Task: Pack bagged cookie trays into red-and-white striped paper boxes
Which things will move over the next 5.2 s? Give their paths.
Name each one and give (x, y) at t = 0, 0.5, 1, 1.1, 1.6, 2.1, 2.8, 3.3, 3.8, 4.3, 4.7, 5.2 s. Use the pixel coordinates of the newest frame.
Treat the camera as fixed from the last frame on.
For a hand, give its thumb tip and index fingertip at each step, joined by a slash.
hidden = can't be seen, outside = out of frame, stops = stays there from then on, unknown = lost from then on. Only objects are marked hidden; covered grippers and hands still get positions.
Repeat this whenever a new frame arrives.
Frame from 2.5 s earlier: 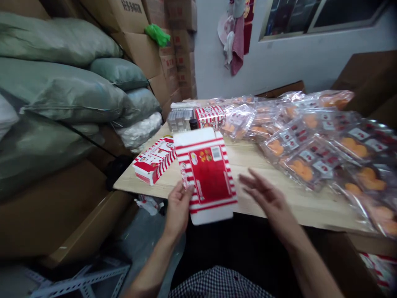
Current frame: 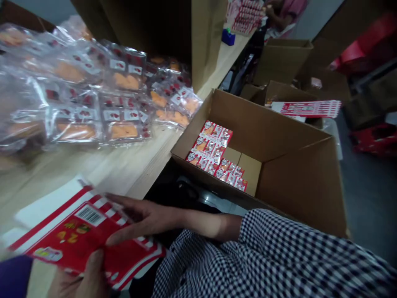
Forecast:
red-and-white striped paper box: (84, 236) (115, 248) (101, 286) (99, 285) (103, 274) (108, 282) (129, 290) (122, 293) outside outside (133, 292) (131, 294)
left hand: (105, 248)/(95, 239) (72, 270)/(64, 253) (59, 291)/(63, 270) (56, 293)/(59, 271) outside/(24, 287) outside/(48, 291) (81, 290)/(93, 292) (59, 292)/(65, 281) outside/(87, 282) (92, 293)/(103, 270) (92, 280)/(107, 260) (96, 279)/(107, 260)
right hand: (114, 252)/(105, 197) (118, 236)/(116, 219) (112, 266)/(104, 247) (112, 265)/(102, 246) (118, 240)/(113, 229) (123, 237)/(111, 217) (113, 243)/(113, 243) (100, 247)/(91, 237) (114, 245)/(107, 251) (113, 256)/(110, 257) (113, 251)/(113, 252) (111, 252)/(110, 256)

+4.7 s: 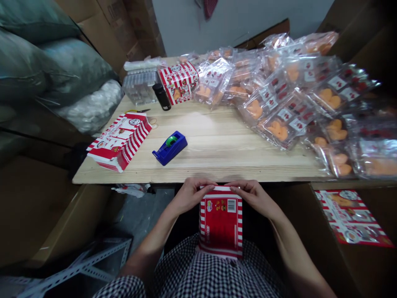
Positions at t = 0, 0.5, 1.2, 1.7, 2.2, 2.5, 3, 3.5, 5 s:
red-and-white striped paper box: (221, 222) (220, 222) (224, 238) (222, 257) (219, 258) (214, 255) (214, 257) (216, 235) (221, 216)
left hand: (214, 188)/(220, 187) (214, 189)/(220, 187) (212, 215)/(219, 195) (207, 235)/(215, 214) (207, 231)/(214, 214) (199, 223)/(205, 205) (201, 224)/(206, 206) (203, 209)/(206, 198) (153, 156)/(156, 161)
right hand: (231, 188)/(224, 187) (231, 188)/(223, 188) (240, 209)/(228, 200) (239, 220)/(227, 211) (231, 222)/(220, 211) (220, 219)/(212, 207) (221, 220)/(213, 210) (220, 202)/(215, 198) (244, 196)/(239, 185)

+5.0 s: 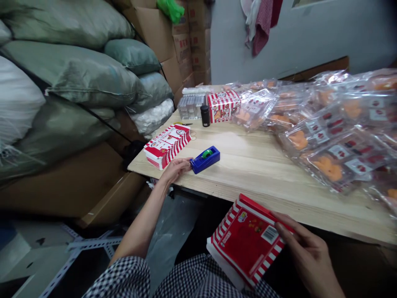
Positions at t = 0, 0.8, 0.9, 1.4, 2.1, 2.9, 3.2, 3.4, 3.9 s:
red-and-white striped paper box: (247, 241) (239, 222) (238, 220) (246, 231) (241, 176) (246, 177) (246, 178) (246, 178) (242, 175)
bagged cookie tray: (344, 161) (344, 161) (344, 161) (344, 161) (344, 161) outside (274, 178) (229, 180) (182, 182)
left hand: (193, 162)/(192, 166) (232, 220)/(218, 194) (231, 218)/(222, 198) (238, 217)/(246, 208) (238, 160)/(237, 155) (242, 172)/(240, 159) (247, 168)/(245, 156) (216, 182)/(216, 178) (177, 191)/(175, 184)
right hand: (278, 227)/(273, 213) (251, 243)/(242, 227) (251, 242)/(242, 227) (261, 226)/(252, 215) (328, 174)/(376, 173) outside (325, 197)/(308, 193) (280, 185)/(272, 170) (249, 190)/(228, 171)

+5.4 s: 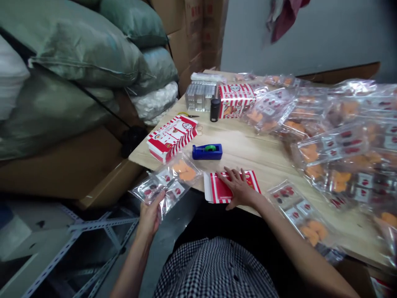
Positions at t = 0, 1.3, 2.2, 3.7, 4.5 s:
red-and-white striped paper box: (233, 186) (234, 191) (237, 190) (268, 180) (260, 178)
bagged cookie tray: (167, 184) (181, 196) (199, 183) (286, 172) (281, 172)
left hand: (165, 191)/(159, 186) (179, 203)/(180, 198) (196, 182)/(196, 176) (265, 181)/(257, 155) (244, 167)/(249, 164)
right hand: (226, 210)/(218, 173) (224, 206)/(216, 172) (226, 204)/(221, 171) (285, 179)/(280, 170) (275, 176)/(276, 171)

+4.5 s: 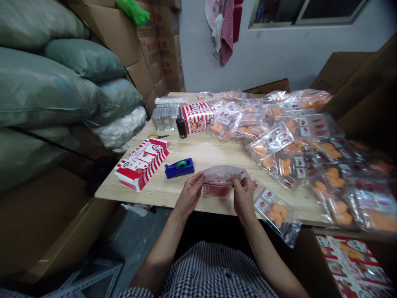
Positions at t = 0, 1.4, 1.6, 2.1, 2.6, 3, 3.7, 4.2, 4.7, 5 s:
red-and-white striped paper box: (220, 183) (222, 192) (224, 213) (227, 239) (229, 237) (229, 236) (229, 239) (228, 237) (228, 196) (216, 190)
left hand: (205, 177)/(211, 173) (214, 177)/(218, 171) (214, 185)/(219, 179) (211, 206)/(215, 209) (222, 206)/(228, 207) (226, 205)/(229, 205) (220, 219)/(226, 207) (185, 177)/(179, 158) (178, 173)/(176, 171) (176, 174)/(173, 176)
right hand: (232, 178)/(232, 174) (239, 175)/(231, 172) (237, 186)/(231, 179) (238, 213)/(232, 209) (239, 210)/(232, 209) (236, 208)/(229, 205) (238, 219)/(229, 209) (235, 213)/(230, 207) (245, 193)/(243, 184) (229, 192)/(221, 184)

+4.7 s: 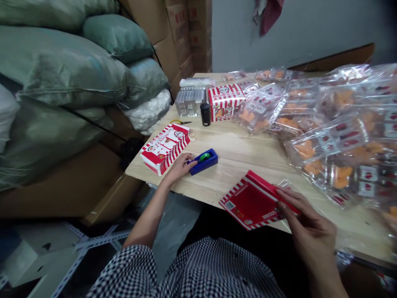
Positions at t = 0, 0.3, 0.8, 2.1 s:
red-and-white striped paper box: (256, 203) (241, 194) (237, 195) (237, 193)
left hand: (198, 164)/(196, 161) (196, 164)/(192, 166) (188, 168)/(186, 171) (235, 193)/(226, 171)
right hand: (280, 205)/(279, 193) (258, 199)/(250, 189) (251, 202)/(246, 196) (249, 205)/(242, 197)

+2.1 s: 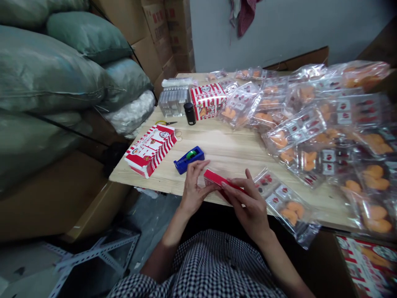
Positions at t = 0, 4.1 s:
left hand: (220, 185)/(210, 165) (154, 144)/(155, 138)
right hand: (231, 194)/(223, 186) (228, 203)/(225, 196)

